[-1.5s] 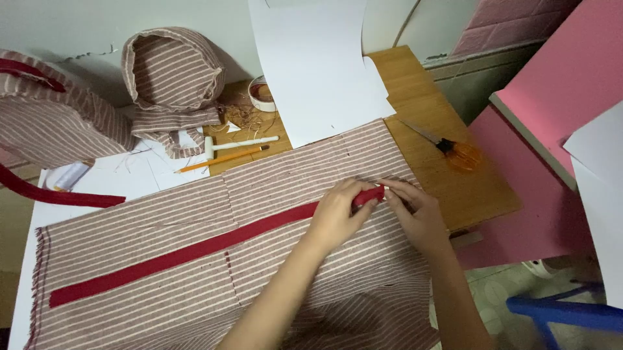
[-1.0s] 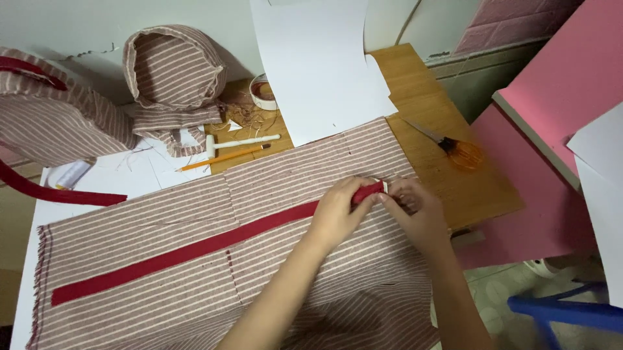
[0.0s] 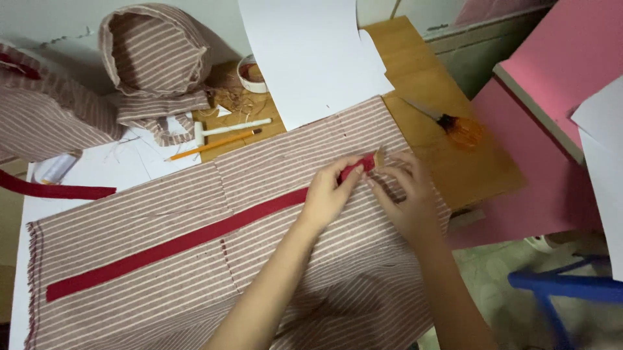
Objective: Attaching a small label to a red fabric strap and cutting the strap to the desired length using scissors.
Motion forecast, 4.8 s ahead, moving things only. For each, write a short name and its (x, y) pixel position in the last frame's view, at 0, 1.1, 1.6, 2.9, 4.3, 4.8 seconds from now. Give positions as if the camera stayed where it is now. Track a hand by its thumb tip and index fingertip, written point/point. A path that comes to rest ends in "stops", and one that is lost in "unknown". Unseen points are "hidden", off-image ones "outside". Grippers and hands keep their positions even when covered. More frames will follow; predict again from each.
long red fabric strap: (218, 228) (222, 226) (220, 226) (221, 226) outside (271, 193)
left hand: (362, 169)/(367, 159) (371, 177)/(370, 173) (370, 181)/(365, 180) (369, 179)/(369, 180) outside (41, 289)/(56, 292)
right hand: (367, 183)/(377, 172) (378, 177)/(383, 176) (379, 175)/(385, 178) (394, 169)/(388, 172) unknown

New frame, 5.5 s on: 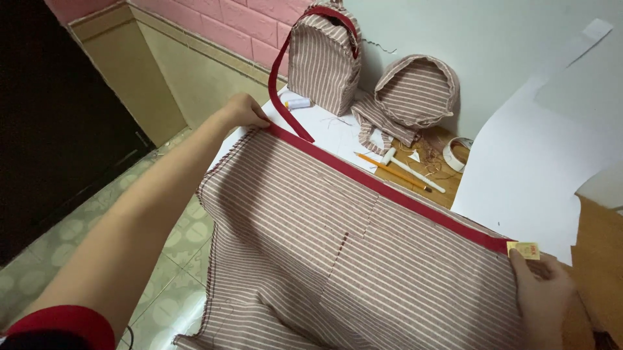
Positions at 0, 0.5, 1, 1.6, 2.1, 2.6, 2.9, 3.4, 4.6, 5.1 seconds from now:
long red fabric strap: (378, 186) (378, 187) (378, 186) (382, 183) (385, 183) (385, 183) (386, 184) (386, 184) (390, 177) (370, 170)
small yellow label: (524, 251) (521, 253) (519, 251) (521, 252) (533, 254) (530, 253) (532, 253) (528, 252) (537, 251) (498, 184)
left hand: (269, 126)/(266, 123) (271, 124)/(265, 122) (276, 125)/(268, 127) (277, 113)/(268, 117) (283, 122)/(276, 120) (284, 124)/(277, 126) (284, 124)/(276, 125) (283, 124)/(276, 122) (274, 116)/(274, 110) (458, 168)/(467, 162)
right hand: (514, 253)/(521, 252) (510, 256)/(523, 254) (508, 250)/(521, 255) (511, 253)/(521, 256) (524, 252)/(534, 258) (523, 251)/(534, 257) (523, 250)/(539, 258) (524, 250)/(540, 254) (522, 257)/(537, 249) (481, 202)/(520, 169)

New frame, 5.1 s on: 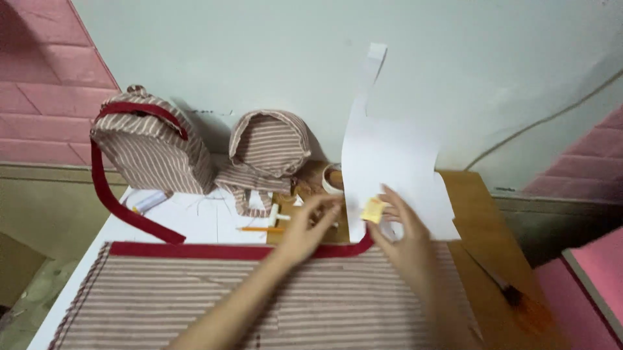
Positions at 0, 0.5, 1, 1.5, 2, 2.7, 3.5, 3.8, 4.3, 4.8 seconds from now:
small yellow label: (374, 210) (335, 203) (331, 202) stops
left hand: (334, 211)/(340, 200) (324, 210)/(330, 207) (324, 209)/(327, 208) (323, 213)/(328, 210) (323, 211)/(328, 207) (328, 212)/(327, 199) (325, 214)/(324, 198) (326, 219)/(325, 203) (325, 215)/(324, 202) (327, 212)/(325, 195)
right hand: (368, 233)/(383, 189) (332, 223)/(351, 186) (331, 220)/(340, 189) (332, 219)/(339, 192) (333, 218)/(340, 195) (333, 218)/(339, 198) (336, 216)/(337, 204) (334, 220)/(336, 213) (338, 213)/(338, 205) (339, 212)/(335, 208)

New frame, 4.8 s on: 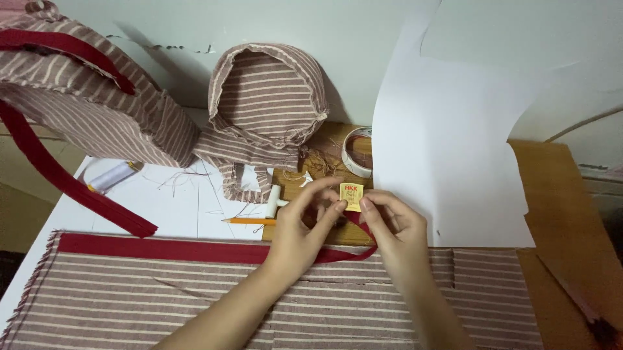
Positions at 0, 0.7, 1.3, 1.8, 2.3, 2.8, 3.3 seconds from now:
long red fabric strap: (237, 253) (240, 255) (240, 256) (250, 256) (238, 253) (239, 257) (228, 267)
small yellow label: (351, 196) (358, 192) (377, 183) (386, 183) (374, 182) (340, 198) (312, 187)
left hand: (345, 207)/(343, 181) (346, 209)/(344, 176) (198, 102)/(199, 79) (40, 63)/(45, 58) (330, 198)/(324, 178) (336, 219)/(335, 204) (313, 210)/(309, 189)
right hand: (363, 205)/(357, 197) (366, 199)/(364, 192) (391, 191)/(390, 183) (398, 190)/(396, 183) (382, 192)/(377, 174) (351, 211)/(349, 184) (358, 205)/(353, 193)

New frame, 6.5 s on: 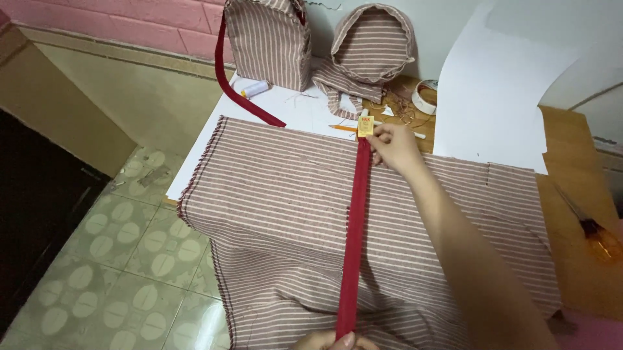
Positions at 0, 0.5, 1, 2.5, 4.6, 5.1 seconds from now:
long red fabric strap: (355, 233) (355, 239) (355, 237) (341, 248) (340, 220) (364, 216)
small yellow label: (365, 126) (360, 129) (363, 133) (368, 137) (224, 139) (224, 146)
right hand: (370, 140)/(372, 136) (366, 141)/(366, 138) (363, 148)/(365, 144) (398, 174)/(396, 173) unknown

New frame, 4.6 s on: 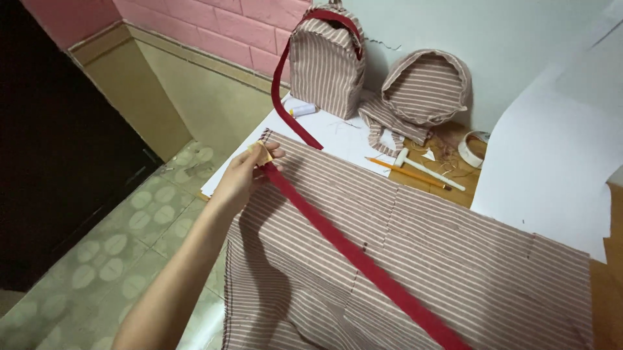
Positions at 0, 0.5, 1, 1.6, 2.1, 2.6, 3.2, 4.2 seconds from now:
long red fabric strap: (355, 256) (382, 257) (392, 263) (367, 246) (367, 246) (371, 246) (371, 246) (381, 249)
small yellow label: (261, 153) (260, 159) (259, 161) (260, 166) (265, 171) stops
left hand: (259, 144)/(276, 145) (267, 159)/(271, 153) (265, 174)/(261, 157) (269, 181)/(266, 160) (272, 183)/(256, 149) (470, 282)/(485, 268) outside/(559, 331) (566, 345)/(598, 330)

